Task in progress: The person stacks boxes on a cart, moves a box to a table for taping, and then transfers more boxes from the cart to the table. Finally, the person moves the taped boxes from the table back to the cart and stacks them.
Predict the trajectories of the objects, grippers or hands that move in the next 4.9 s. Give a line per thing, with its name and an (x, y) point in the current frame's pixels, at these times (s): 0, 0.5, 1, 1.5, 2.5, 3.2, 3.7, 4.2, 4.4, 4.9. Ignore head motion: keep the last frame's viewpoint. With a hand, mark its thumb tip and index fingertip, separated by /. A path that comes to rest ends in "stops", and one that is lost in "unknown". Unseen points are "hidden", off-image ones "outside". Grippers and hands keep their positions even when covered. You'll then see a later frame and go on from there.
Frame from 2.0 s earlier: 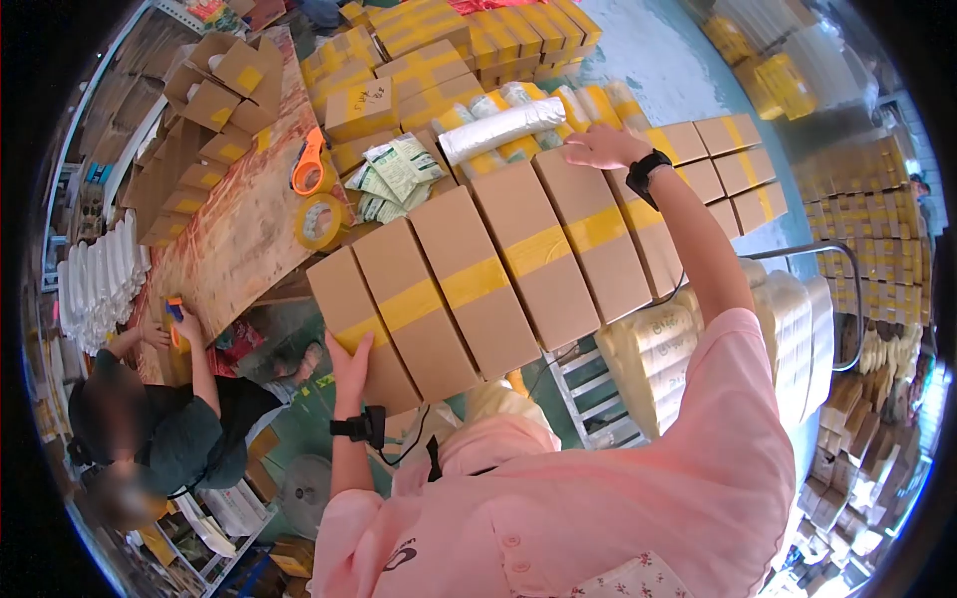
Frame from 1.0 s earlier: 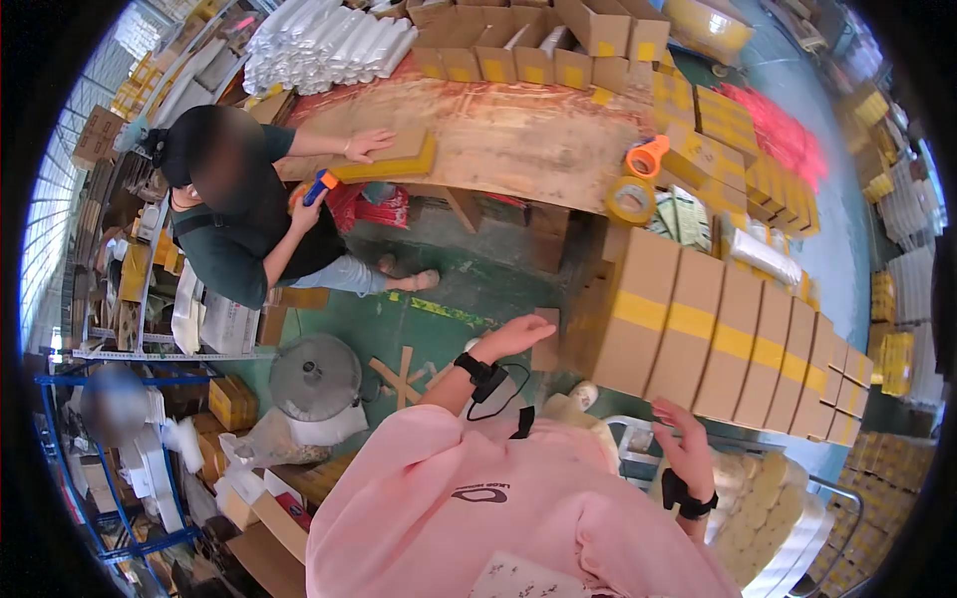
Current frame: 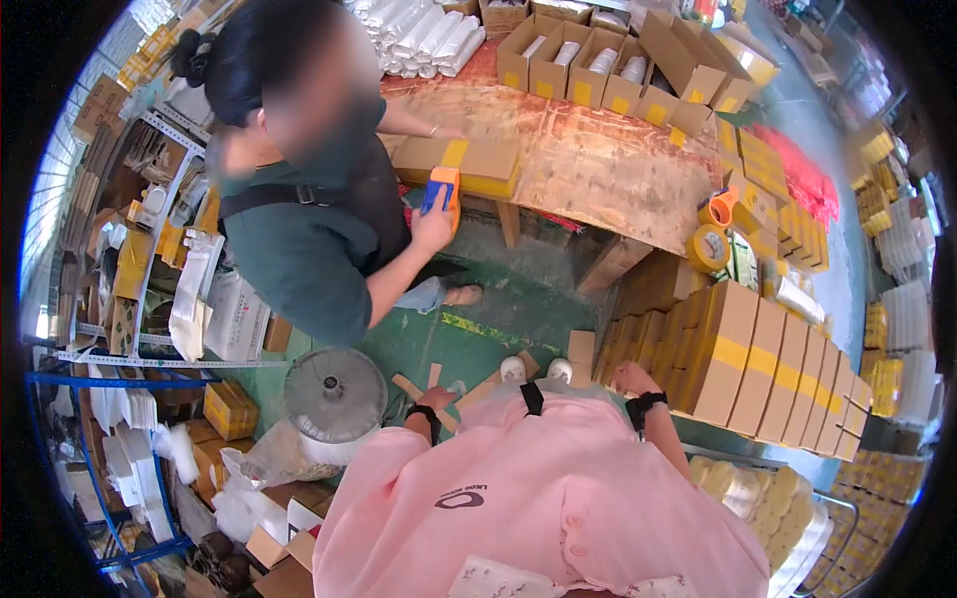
long cardboard box with yellow tape: (456, 163) (456, 163) (456, 163) (456, 163) (456, 163) (631, 209) (605, 232) (598, 331) (637, 369) (783, 472)
left hand: (455, 399)/(448, 396) (477, 387)/(470, 395) (475, 393)/(469, 397) (472, 387)/(472, 391) (477, 371)/(473, 371) (532, 351)/(524, 348) (604, 265)/(592, 267) (608, 374)/(618, 351) (643, 418)/(661, 397) (773, 475)/(789, 431)
right hand: (615, 376)/(616, 381) (634, 371)/(631, 374) (627, 380)/(629, 385) (632, 375)/(627, 380) (622, 373)/(620, 377) (654, 260)/(687, 232) (635, 264)/(669, 228) (625, 398)/(683, 363) (658, 467)/(717, 430) (766, 540)/(770, 519)

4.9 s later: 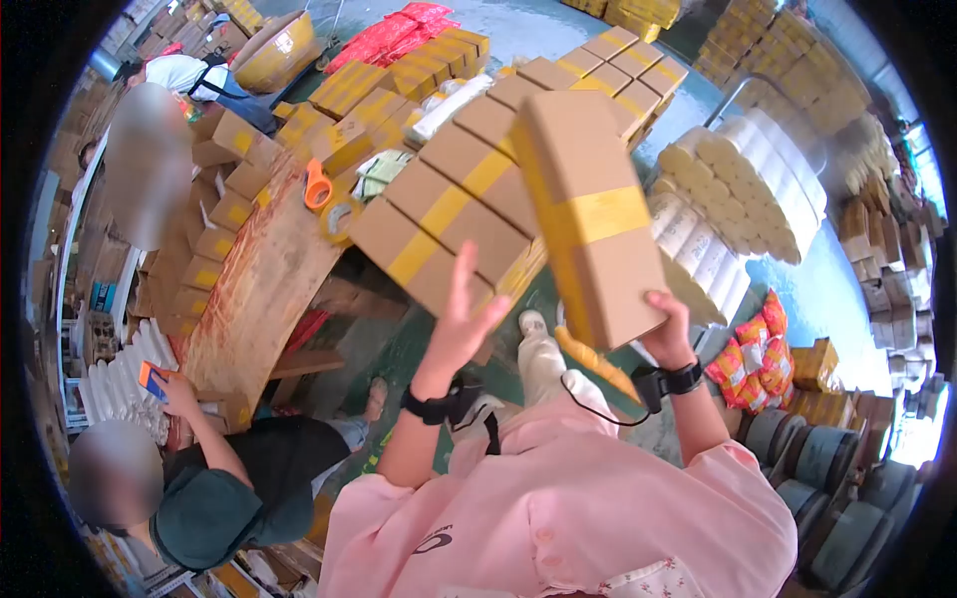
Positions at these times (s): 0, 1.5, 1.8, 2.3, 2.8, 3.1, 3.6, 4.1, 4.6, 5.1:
long cardboard box with yellow tape: (589, 218) (597, 72) (587, 85) stops
left hand: (504, 300)/(468, 247) (414, 247)/(385, 258) (403, 285)/(394, 297) (378, 446)/(381, 451) (392, 508)/(396, 515) (411, 498)/(417, 501) (404, 478)/(409, 478) (418, 485)/(422, 490) stops
right hand: (651, 297)/(633, 269) (636, 89)/(634, 81) (618, 136)/(615, 136) (432, 359)/(431, 353) (486, 372)/(489, 367) (531, 351)/(536, 348) (496, 340)/(501, 345) (483, 340)/(488, 347) (484, 353)/(491, 354) (497, 358)/(497, 356)

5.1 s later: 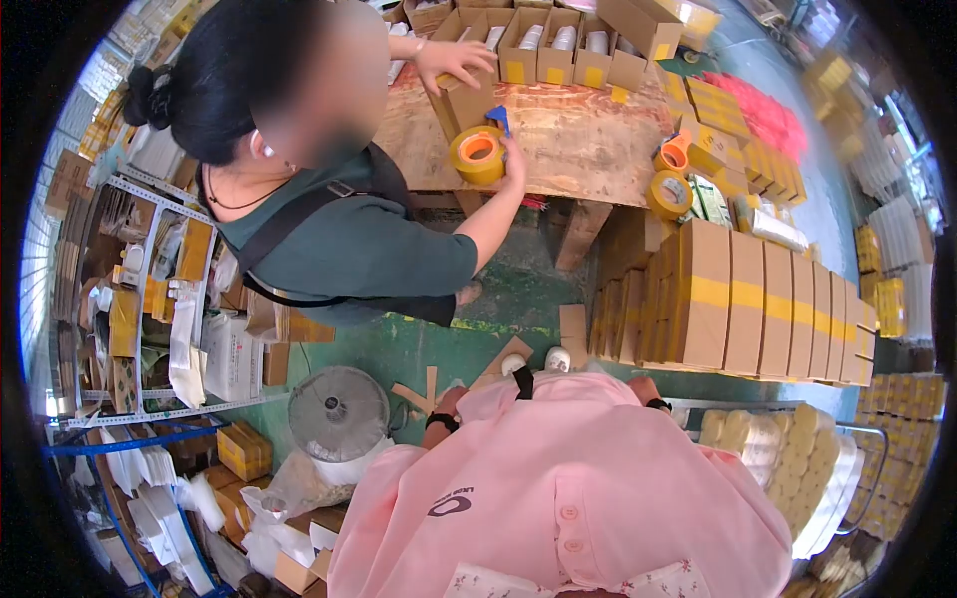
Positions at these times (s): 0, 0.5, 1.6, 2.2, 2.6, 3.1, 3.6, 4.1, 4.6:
long cardboard box with yellow tape: (464, 102) (464, 102) (464, 102) (610, 115) (619, 119) (622, 179) (744, 340) (870, 423) (889, 343)
left hand: (473, 397)/(471, 398) (473, 396)/(471, 398) (475, 374)/(472, 375) (546, 325)/(540, 319) (591, 293)/(589, 286) (585, 203)/(585, 207) (650, 281)/(673, 289) (760, 330)/(762, 304) (723, 276)/(695, 251)
right hand: (626, 392)/(627, 390) (624, 388)/(624, 391) (617, 363)/(619, 357) (622, 182)/(641, 144) (616, 173)/(625, 132) (612, 226)/(631, 193) (665, 424)/(734, 384) (816, 487)/(835, 475) (876, 379)/(889, 371)

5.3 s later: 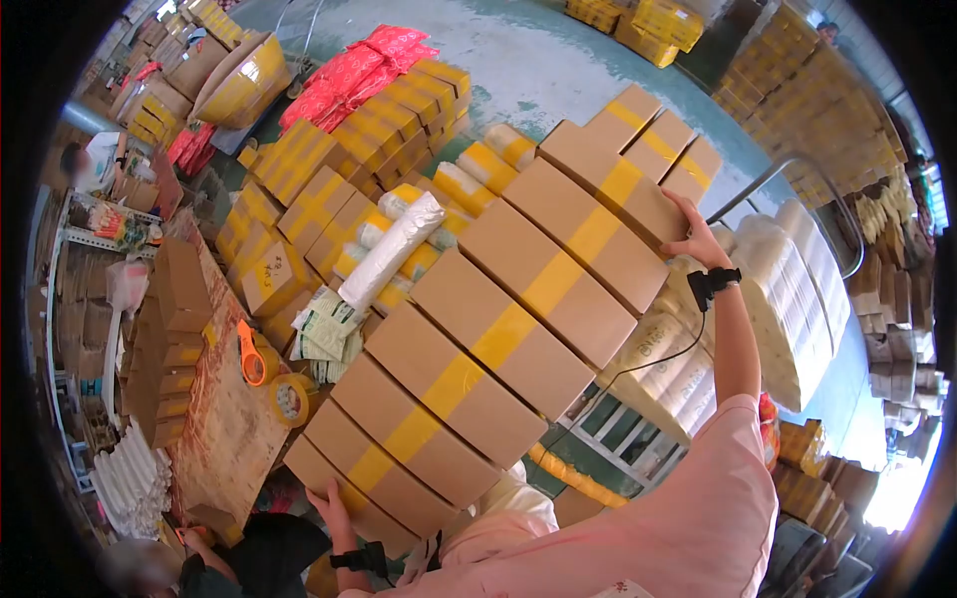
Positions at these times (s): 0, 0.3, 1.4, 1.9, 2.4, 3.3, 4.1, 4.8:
long cardboard box with yellow tape: (618, 184) (615, 188) (612, 210) stops
right hand: (668, 247)/(665, 191) (664, 249)/(658, 193) (638, 382)/(649, 358) (473, 571)/(476, 564) (459, 546)/(465, 545) (450, 529)/(458, 524) (438, 531)/(442, 524) (440, 518)/(446, 512)

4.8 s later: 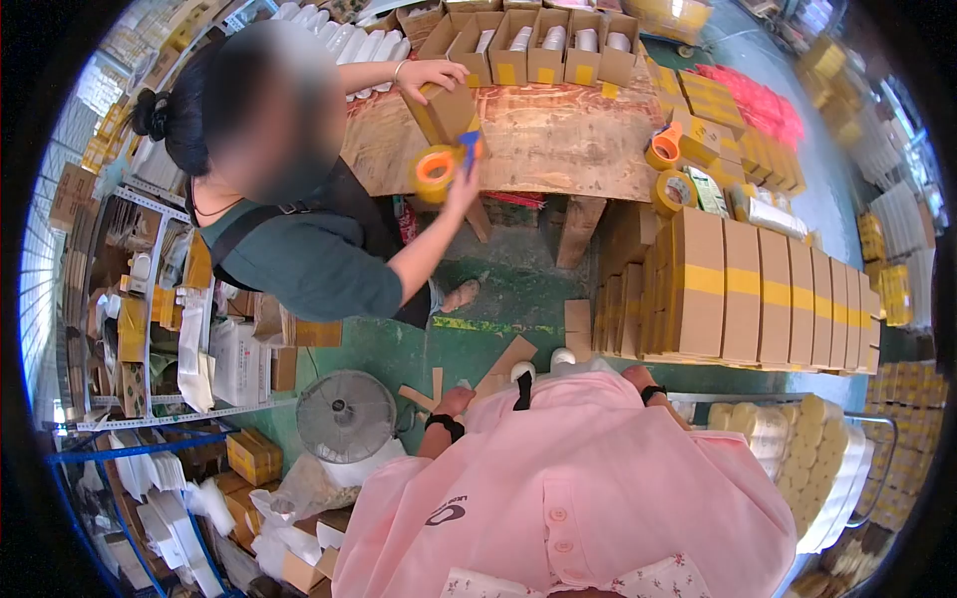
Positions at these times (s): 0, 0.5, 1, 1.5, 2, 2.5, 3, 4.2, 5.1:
long cardboard box with yellow tape: (444, 114) (444, 114) (444, 114) (444, 114) (521, 84) (568, 141) (872, 269) (891, 316) (880, 327)
left hand: (475, 393)/(473, 397) (474, 397)/(471, 399) (472, 399)/(471, 401) (508, 354)/(503, 352) (534, 283)/(534, 281) (506, 163)/(514, 177) (727, 249)/(730, 226) (736, 274)/(719, 223) (734, 275)/(715, 224)
right hand: (619, 379)/(624, 380) (624, 383)/(624, 382) (620, 377)/(622, 382) (586, 302)/(592, 292) (572, 160)/(565, 113) (569, 214)/(589, 173) (821, 386)/(867, 359) (875, 350)/(889, 337) (924, 349)/(929, 343)

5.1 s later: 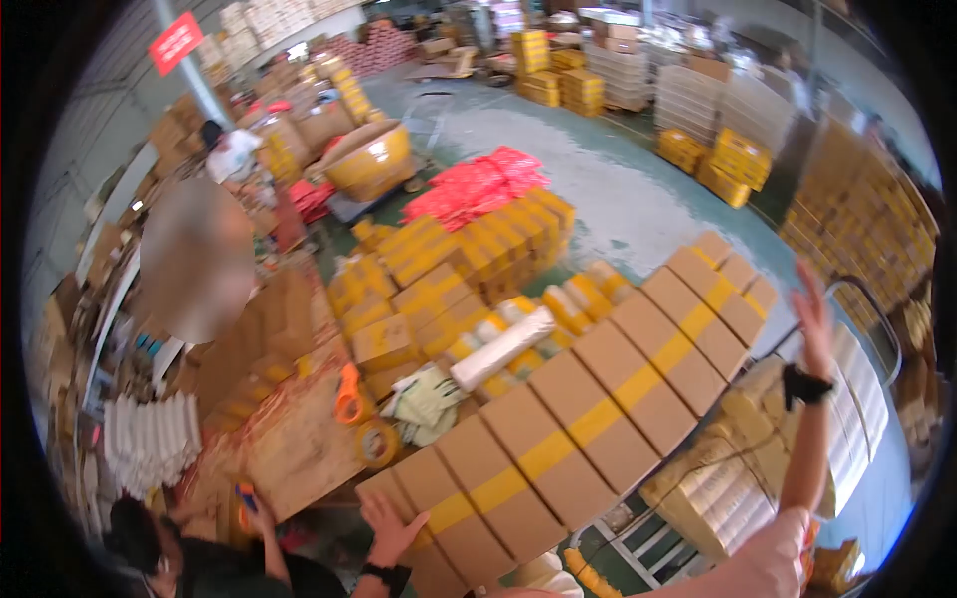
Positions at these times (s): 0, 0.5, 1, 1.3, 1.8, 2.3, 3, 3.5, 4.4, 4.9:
left hand: (426, 519)/(375, 492) (374, 591)/(352, 560) outside outside outside outside outside outside (318, 575)/(323, 571) (304, 555)/(308, 549)

